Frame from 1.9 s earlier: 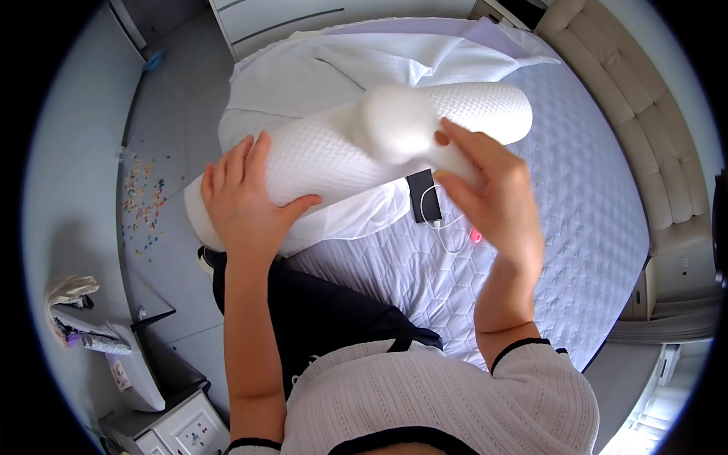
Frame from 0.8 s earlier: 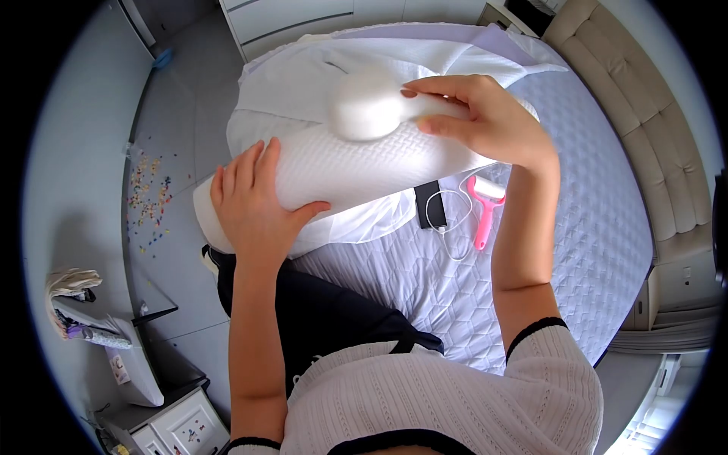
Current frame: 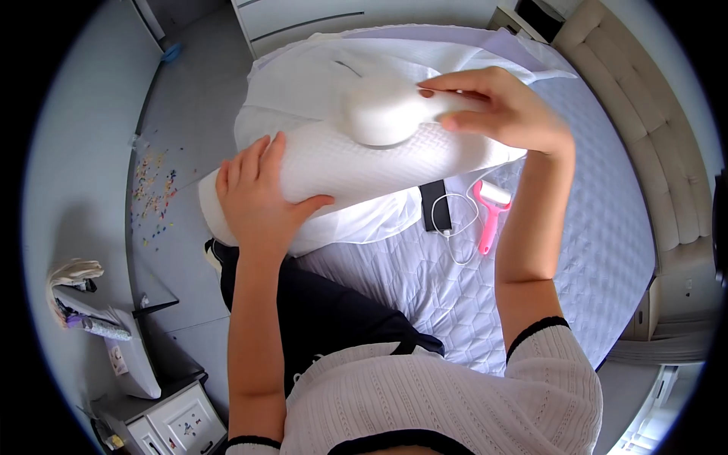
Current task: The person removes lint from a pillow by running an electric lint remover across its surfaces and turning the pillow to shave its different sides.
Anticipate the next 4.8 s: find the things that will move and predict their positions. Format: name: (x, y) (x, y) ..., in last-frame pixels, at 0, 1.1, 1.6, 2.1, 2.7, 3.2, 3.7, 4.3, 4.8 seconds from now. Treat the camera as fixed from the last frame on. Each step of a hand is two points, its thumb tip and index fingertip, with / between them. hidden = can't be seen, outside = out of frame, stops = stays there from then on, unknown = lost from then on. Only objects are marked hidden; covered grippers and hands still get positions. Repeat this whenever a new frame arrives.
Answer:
white quilted pillow: (359, 162) (351, 164) (350, 166) (349, 168) (359, 163) (381, 148) (376, 155) (378, 155) (380, 150)
white electric lint remover: (398, 110) (387, 90) (379, 91) (382, 93) (400, 101) (450, 79) (410, 90) (426, 93) (493, 86)
left hand: (321, 199)/(281, 139) (324, 207)/(283, 145) (325, 208)/(283, 146) (325, 210)/(282, 148) (320, 201)/(283, 134) (344, 181)/(362, 114) (347, 190)/(359, 126) stops
right hand: (441, 119)/(425, 89) (418, 99)/(404, 78) (408, 101)/(395, 79) (413, 107)/(400, 82) (443, 109)/(430, 82) (481, 96)/(479, 77) (447, 96)/(439, 72) (465, 98)/(454, 70) (518, 102)/(512, 82)

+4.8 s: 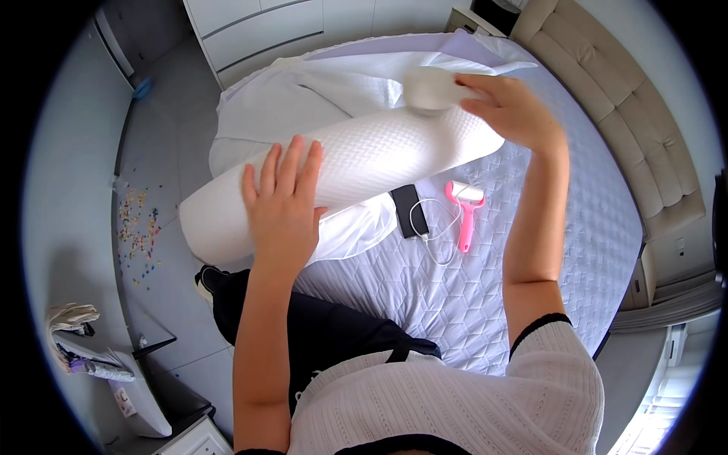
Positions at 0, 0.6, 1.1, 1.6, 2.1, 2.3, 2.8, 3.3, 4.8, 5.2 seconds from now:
white quilted pillow: (344, 167) (342, 162) (357, 157) (355, 158) (354, 158) (353, 158) (351, 156) (350, 156) (351, 163) (357, 172)
white electric lint remover: (444, 90) (428, 99) (492, 97) (481, 88) (506, 96) (485, 89) (479, 100) (468, 114) (428, 146) (522, 130)
left hand: (316, 207)/(317, 147) (312, 203)/(313, 143) (310, 206)/(312, 144) (311, 206)/(311, 144) (312, 204)/(312, 142) (311, 203)/(311, 141) (310, 201)/(308, 138) (310, 200)/(309, 138) (309, 204)/(309, 143) (337, 216)/(320, 158)
right hand: (468, 101)/(461, 83) (450, 126)/(447, 90) (503, 117)/(506, 95) (495, 105)/(495, 85) (513, 114)/(516, 94) (500, 112)/(503, 88) (497, 127)/(501, 97) (473, 150)/(487, 117) (431, 189)/(454, 137) (517, 157)/(535, 135)

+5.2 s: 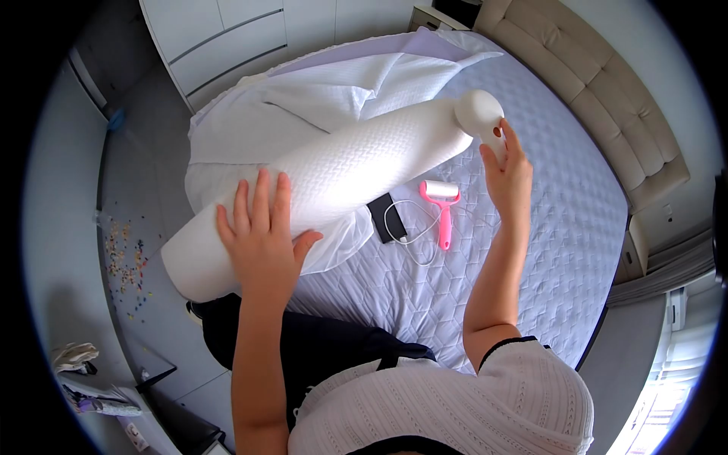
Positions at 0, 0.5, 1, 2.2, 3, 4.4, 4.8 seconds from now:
white quilted pillow: (321, 185) (325, 190) (326, 193) (330, 199) (328, 199) (326, 185) (327, 181)
white electric lint remover: (486, 121) (395, 158) (461, 134) (383, 117) (414, 106) (467, 91) (466, 90)
left hand: (307, 232)/(282, 176) (315, 232)/(287, 184) (319, 235)/(289, 188) (319, 239)/(293, 191) (318, 241)/(291, 191) (305, 224)/(281, 173) (305, 220)/(278, 170)
right hand: (483, 148)/(500, 124) (419, 199)/(419, 146) (468, 164)/(479, 129) (409, 113)/(395, 99) (433, 100)/(429, 97) (478, 97)/(477, 83) (476, 97)/(476, 81)

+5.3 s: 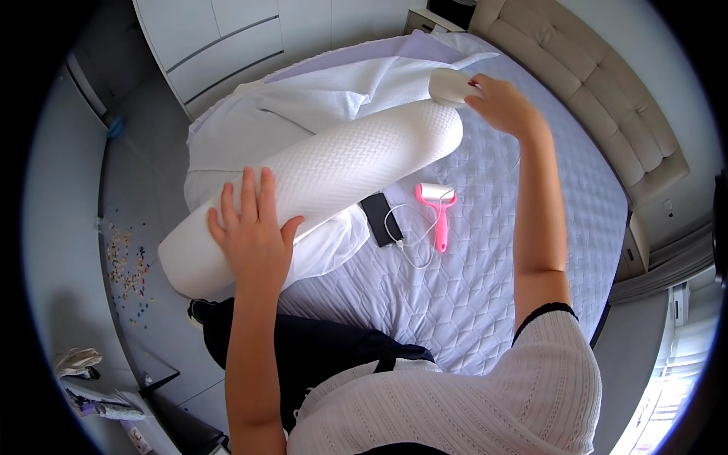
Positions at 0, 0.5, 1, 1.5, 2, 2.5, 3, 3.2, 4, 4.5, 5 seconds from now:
white quilted pillow: (314, 182) (309, 177) (308, 177) (312, 176) (312, 177) (313, 176) (317, 182) (319, 192) (314, 197) (315, 196) (297, 198)
white electric lint remover: (458, 89) (448, 82) (415, 96) (443, 94) (420, 113) (450, 106) (445, 102) (441, 92) (417, 95) (364, 113) (360, 105)
left hand: (292, 218)/(264, 172) (288, 211)/(259, 165) (286, 208)/(258, 162) (289, 209)/(260, 164) (286, 208)/(258, 162) (287, 207)/(259, 161) (298, 219)/(269, 173) (305, 228)/(274, 183) (307, 234)/(274, 189) (306, 234)/(274, 189) (300, 220)/(251, 182)
right hand: (468, 98)/(471, 84) (456, 97)/(460, 80) (427, 118)/(432, 92) (447, 116)/(454, 93) (427, 144)/(439, 109) (449, 137)/(465, 105) (460, 123)/(465, 100) (455, 98)/(456, 84) (431, 95)/(435, 93) (380, 107)/(384, 107) (378, 106)/(376, 88)

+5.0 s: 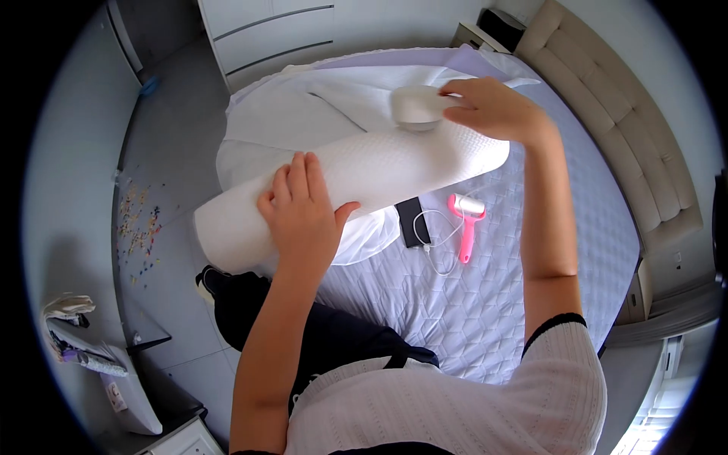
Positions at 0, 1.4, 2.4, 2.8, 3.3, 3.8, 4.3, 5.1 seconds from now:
white quilted pillow: (353, 182) (335, 169) (306, 170) (306, 171) (327, 182) (332, 197) (336, 199) (342, 205)
white electric lint remover: (430, 107) (361, 91) (233, 120) (330, 93) (342, 118) (333, 152) (312, 173) (365, 113)
left hand: (350, 204)/(311, 157) (246, 166)/(215, 143) (228, 183)/(200, 154) (241, 196)/(212, 164) (284, 209)/(245, 200) (314, 251)/(265, 225) (306, 261)/(268, 237) (314, 267)/(279, 256)
right hand: (448, 112)/(445, 95) (378, 107)/(382, 80) (247, 122)/(255, 99) (341, 106)/(345, 84) (366, 137)/(363, 107) (366, 172)/(356, 130) (348, 181)/(340, 146) (384, 130)/(385, 107)

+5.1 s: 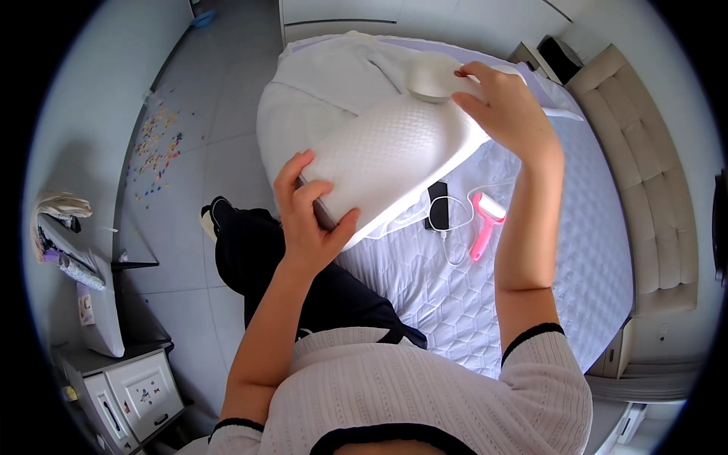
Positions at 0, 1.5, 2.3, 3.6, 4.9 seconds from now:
white quilted pillow: (400, 154) (379, 157) (396, 154) (396, 154) (388, 156)
white electric lint remover: (446, 80) (422, 143) (478, 132) (462, 81) (432, 87)
left hand: (351, 207)/(325, 183) (339, 207)/(300, 152) (336, 212)/(303, 155) (354, 213)/(305, 174) (361, 217)/(296, 171)
right hand: (459, 100)/(463, 82) (427, 188)/(448, 142) (471, 168)/(494, 140) (486, 110)/(483, 81) (461, 111)/(453, 79)

